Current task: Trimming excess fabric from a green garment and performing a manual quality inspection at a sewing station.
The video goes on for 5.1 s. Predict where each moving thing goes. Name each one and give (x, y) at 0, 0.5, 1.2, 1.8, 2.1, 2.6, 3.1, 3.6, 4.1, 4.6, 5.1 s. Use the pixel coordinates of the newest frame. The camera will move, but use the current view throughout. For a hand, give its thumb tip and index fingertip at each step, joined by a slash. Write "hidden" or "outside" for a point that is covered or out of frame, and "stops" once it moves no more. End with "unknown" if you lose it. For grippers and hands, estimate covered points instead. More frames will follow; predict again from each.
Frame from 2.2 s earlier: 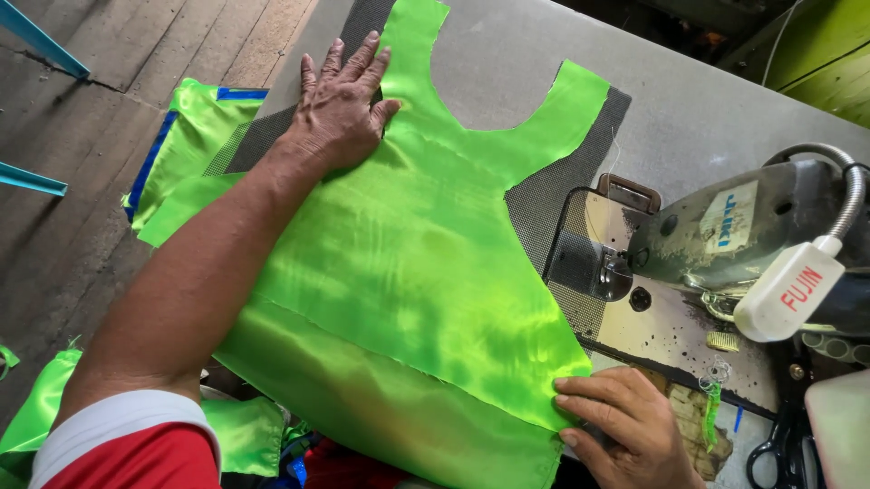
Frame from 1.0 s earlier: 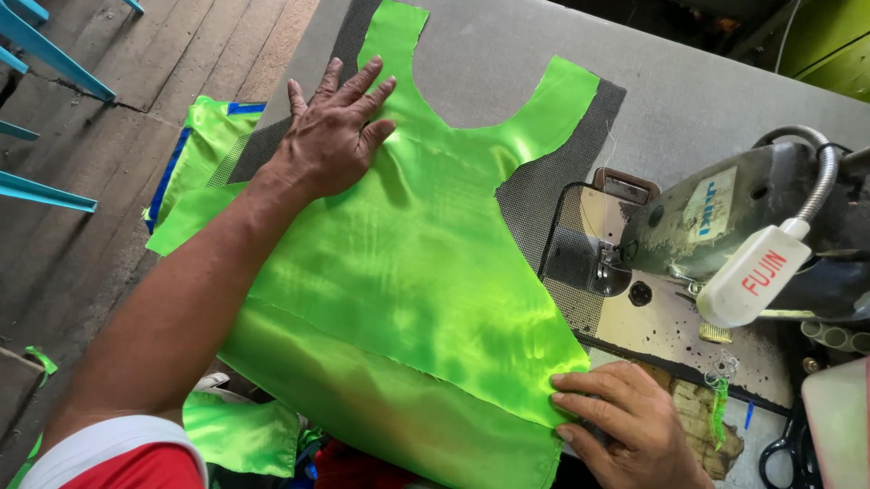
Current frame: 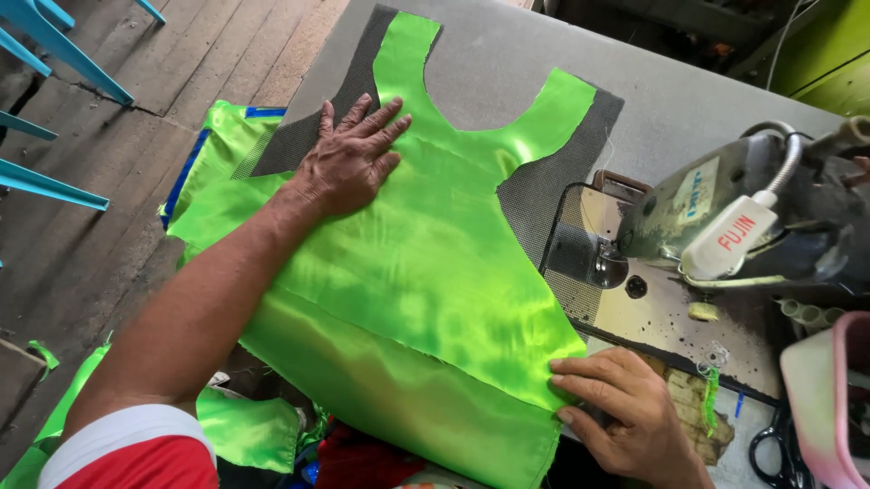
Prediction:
green satin garment panel with black mesh backing: (408, 265) (393, 276) (403, 270) (405, 270) (409, 272) (396, 267) (399, 273) (403, 266) (408, 287) (413, 415) (453, 429)
left hand: (398, 155)/(409, 112) (359, 106)/(346, 96) (398, 89)/(359, 64) (395, 91)/(366, 48) (392, 90)/(369, 51) (387, 123)/(396, 102) (391, 177)/(400, 154) (337, 126)/(329, 94) (325, 161)/(327, 134) (320, 280)/(318, 246) (378, 150)/(374, 131)
right hand: (556, 408)/(553, 384) (577, 384)/(575, 363) (564, 409)/(546, 397) (577, 399)/(541, 384) (599, 380)/(544, 372) (571, 380)/(534, 379) (570, 380)/(536, 381) (559, 377)/(535, 379) (569, 401)/(557, 397) outside outside

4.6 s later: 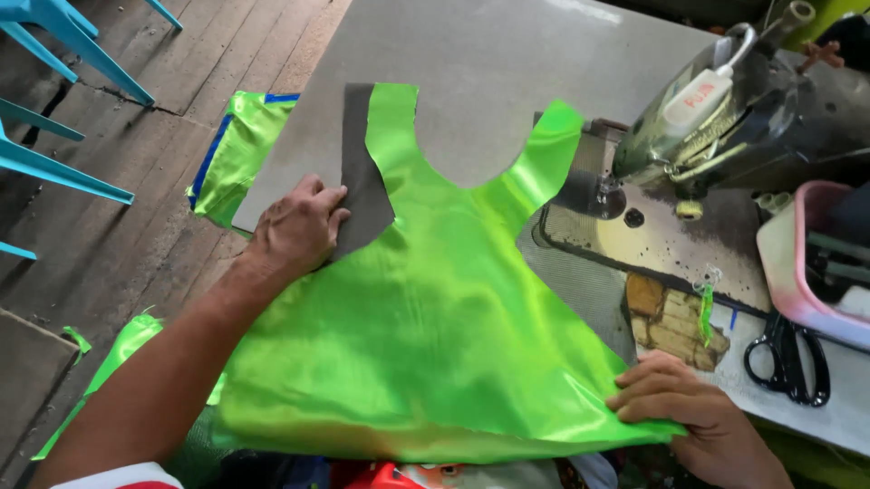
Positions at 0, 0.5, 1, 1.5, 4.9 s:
green satin garment panel with black mesh backing: (435, 323) (471, 337) (481, 363) (512, 429) (541, 401)
left hand: (347, 218)/(344, 191) (394, 106)/(391, 90) (410, 119)/(403, 121) (550, 211)/(538, 215) (577, 218)/(574, 212)
right hand: (650, 410)/(617, 417) (671, 421)/(638, 423) (666, 467)/(640, 459) outside unknown

